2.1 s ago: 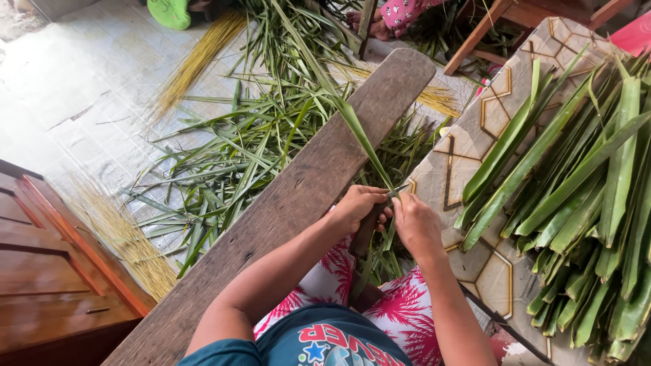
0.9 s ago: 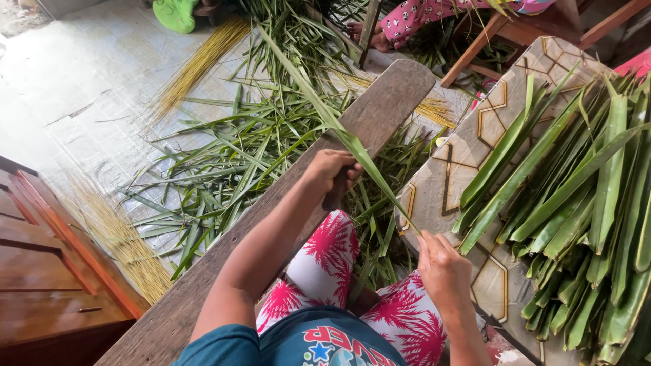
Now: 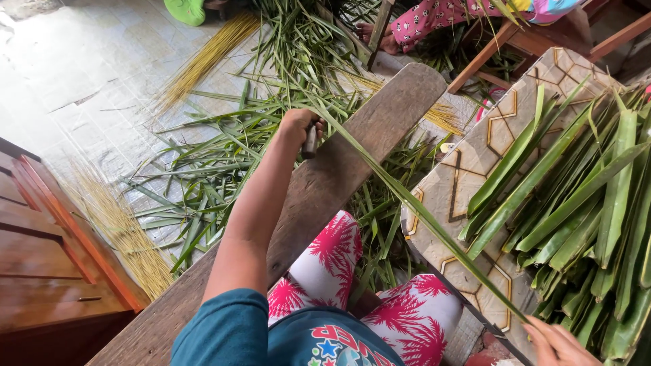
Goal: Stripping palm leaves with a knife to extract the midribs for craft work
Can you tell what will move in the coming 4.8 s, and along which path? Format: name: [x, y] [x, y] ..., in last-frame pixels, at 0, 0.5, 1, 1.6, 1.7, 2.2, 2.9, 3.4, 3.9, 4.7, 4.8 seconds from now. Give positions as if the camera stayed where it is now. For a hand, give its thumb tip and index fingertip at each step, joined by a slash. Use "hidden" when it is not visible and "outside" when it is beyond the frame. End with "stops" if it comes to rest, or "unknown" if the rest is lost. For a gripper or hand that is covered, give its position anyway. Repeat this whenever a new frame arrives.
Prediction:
small knife with wooden handle: [311, 135] [282, 121] [285, 109] [385, 180] [375, 174] [374, 163] [368, 164] [329, 135] [381, 166] [387, 164] [387, 163]
palm leaf with thin midrib: [401, 191] [439, 218] [419, 193] [388, 154] [380, 153] [378, 138] [463, 64] [415, 72] [379, 93] [384, 86] [385, 81]
left hand: [317, 116]/[319, 117] [287, 101]/[289, 100] [292, 83]/[293, 86] [404, 164]/[396, 171] [395, 161]/[388, 168] [389, 153]/[381, 160] [377, 143]/[372, 148] [331, 105]/[330, 113] [395, 147]/[401, 138] [401, 150]/[405, 144] [401, 149]/[404, 144]

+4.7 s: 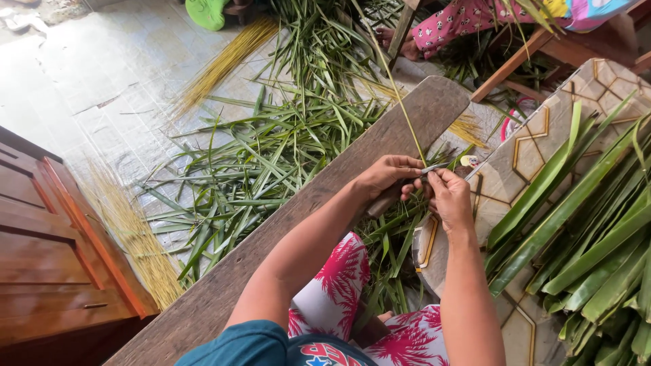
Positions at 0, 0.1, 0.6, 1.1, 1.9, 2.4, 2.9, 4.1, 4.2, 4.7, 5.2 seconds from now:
small knife with wooden handle: [402, 185] [402, 184] [399, 183] [393, 181] [377, 162] [391, 181] [376, 166] [380, 173] [375, 166] [390, 178] [381, 172]
palm leaf with thin midrib: [401, 104] [403, 99] [407, 99] [397, 109] [389, 111] [404, 116] [400, 127] [407, 170] [404, 178] [417, 182] [415, 183]
left hand: [417, 171]/[421, 165] [417, 171]/[421, 164] [415, 171]/[419, 165] [410, 171]/[415, 168] [392, 148]/[396, 143] [409, 172]/[414, 168] [395, 153]/[400, 150] [398, 162]/[401, 160] [393, 156]/[396, 153] [408, 166]/[411, 163] [399, 158]/[403, 154]
right hand: [431, 172]/[425, 174] [430, 171]/[424, 173] [428, 171]/[424, 173] [425, 172]/[422, 178] [416, 176]/[413, 179] [422, 175]/[421, 178] [411, 185]/[413, 190] [407, 197]/[410, 197] [405, 206]/[407, 206] [417, 177]/[415, 179] [413, 183]/[412, 185]

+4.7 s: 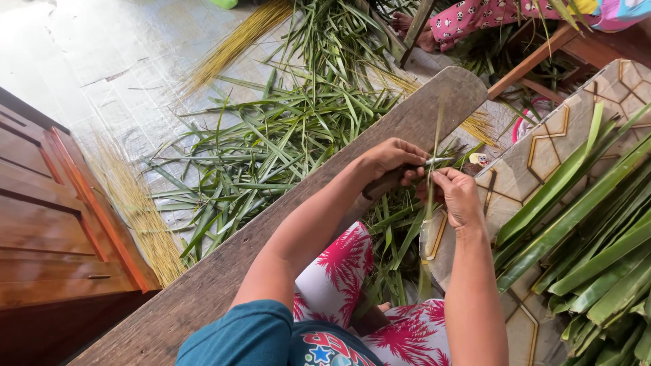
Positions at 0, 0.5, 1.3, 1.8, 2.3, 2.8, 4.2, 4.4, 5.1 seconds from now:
small knife with wooden handle: [403, 172] [394, 165] [402, 174] [373, 140] [394, 166] [389, 156] [376, 153] [377, 154] [397, 171]
palm leaf with thin midrib: [431, 178] [429, 178] [434, 193] [408, 192] [425, 206] [430, 207] [425, 287] [431, 276] [447, 246]
left hand: [422, 160]/[426, 157] [415, 151]/[419, 148] [422, 165]/[428, 161] [391, 125]/[397, 120] [416, 154]/[422, 151] [408, 146]/[414, 142] [393, 140]/[399, 137] [395, 142]/[400, 138] [421, 151]/[432, 141]
right hand: [432, 172]/[430, 174] [427, 179]/[426, 180] [437, 170]/[436, 170] [406, 195]/[407, 194] [427, 173]/[425, 174] [425, 184]/[424, 185] [430, 343]/[423, 339] unknown

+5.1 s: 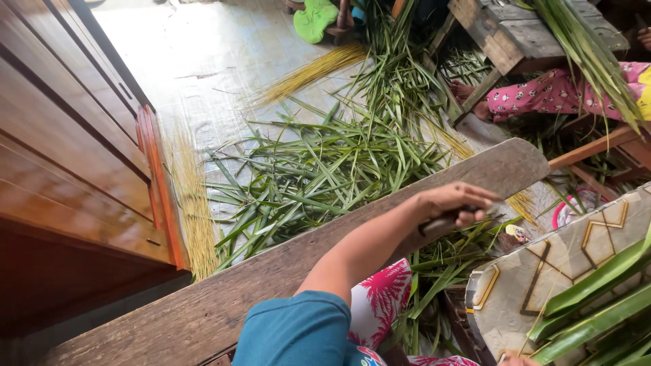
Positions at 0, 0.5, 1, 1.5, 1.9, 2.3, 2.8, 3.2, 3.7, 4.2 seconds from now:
small knife with wooden handle: [458, 215] [473, 262] [478, 267] [476, 267] [472, 269] [471, 268] [468, 234] [468, 263] stops
palm leaf with thin midrib: [491, 298] [513, 275] [514, 268] [517, 254] [524, 247] [520, 247] [512, 280] [525, 278] [511, 294] [510, 294]
left hand: [487, 202]/[498, 196] [498, 261]/[505, 265] [501, 263]/[514, 267] [500, 265]/[514, 270] [500, 270]/[511, 274] [500, 269]/[503, 270] [492, 227]/[501, 223] [497, 265]/[507, 263] [492, 257]/[502, 256] [491, 259]/[501, 259]

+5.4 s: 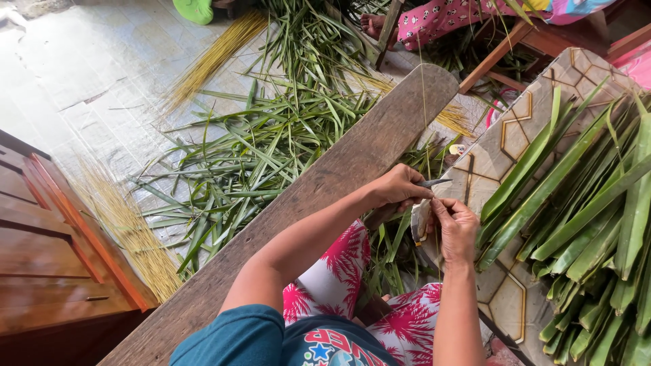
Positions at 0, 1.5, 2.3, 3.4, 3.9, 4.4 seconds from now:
small knife with wooden handle: [405, 198] [402, 201] [408, 206] [393, 182] [373, 159] [348, 141]
palm leaf with thin midrib: [432, 201] [436, 193] [437, 189] [427, 195] [415, 203] [415, 208]
left hand: [428, 197]/[423, 196] [422, 192]/[430, 185] [427, 195]/[433, 194] [411, 169]/[416, 165] [388, 141]/[392, 137] [363, 119]/[369, 117]
right hand: [435, 200]/[433, 204] [440, 200]/[439, 205] [441, 205]/[442, 204] [434, 222]/[437, 221] [433, 233]/[435, 234] [436, 246]/[437, 244]

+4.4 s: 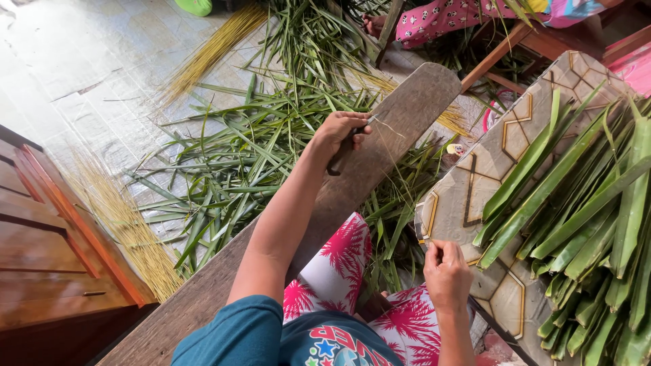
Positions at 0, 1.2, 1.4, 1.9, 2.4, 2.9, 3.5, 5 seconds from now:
small knife with wooden handle: [349, 140] [390, 168] [397, 179] [374, 156] [359, 141] [356, 138] [414, 196] [414, 197]
palm leaf with thin midrib: [415, 208] [432, 202] [430, 203] [416, 239] [386, 238] [395, 236] [453, 167] [430, 169]
left hand: [365, 119]/[370, 117] [416, 158]/[416, 155] [424, 171]/[420, 170] [392, 142]/[390, 146] [375, 119]/[374, 122] [365, 110]/[370, 116] [435, 185]/[441, 180] [429, 186]/[432, 182]
right hand: [435, 247]/[436, 245] [438, 223]/[437, 224] [435, 220]/[432, 223] [436, 272]/[432, 267] [434, 291]/[433, 277] [399, 267]/[392, 260] [454, 200]/[450, 202] [439, 194]/[438, 196]

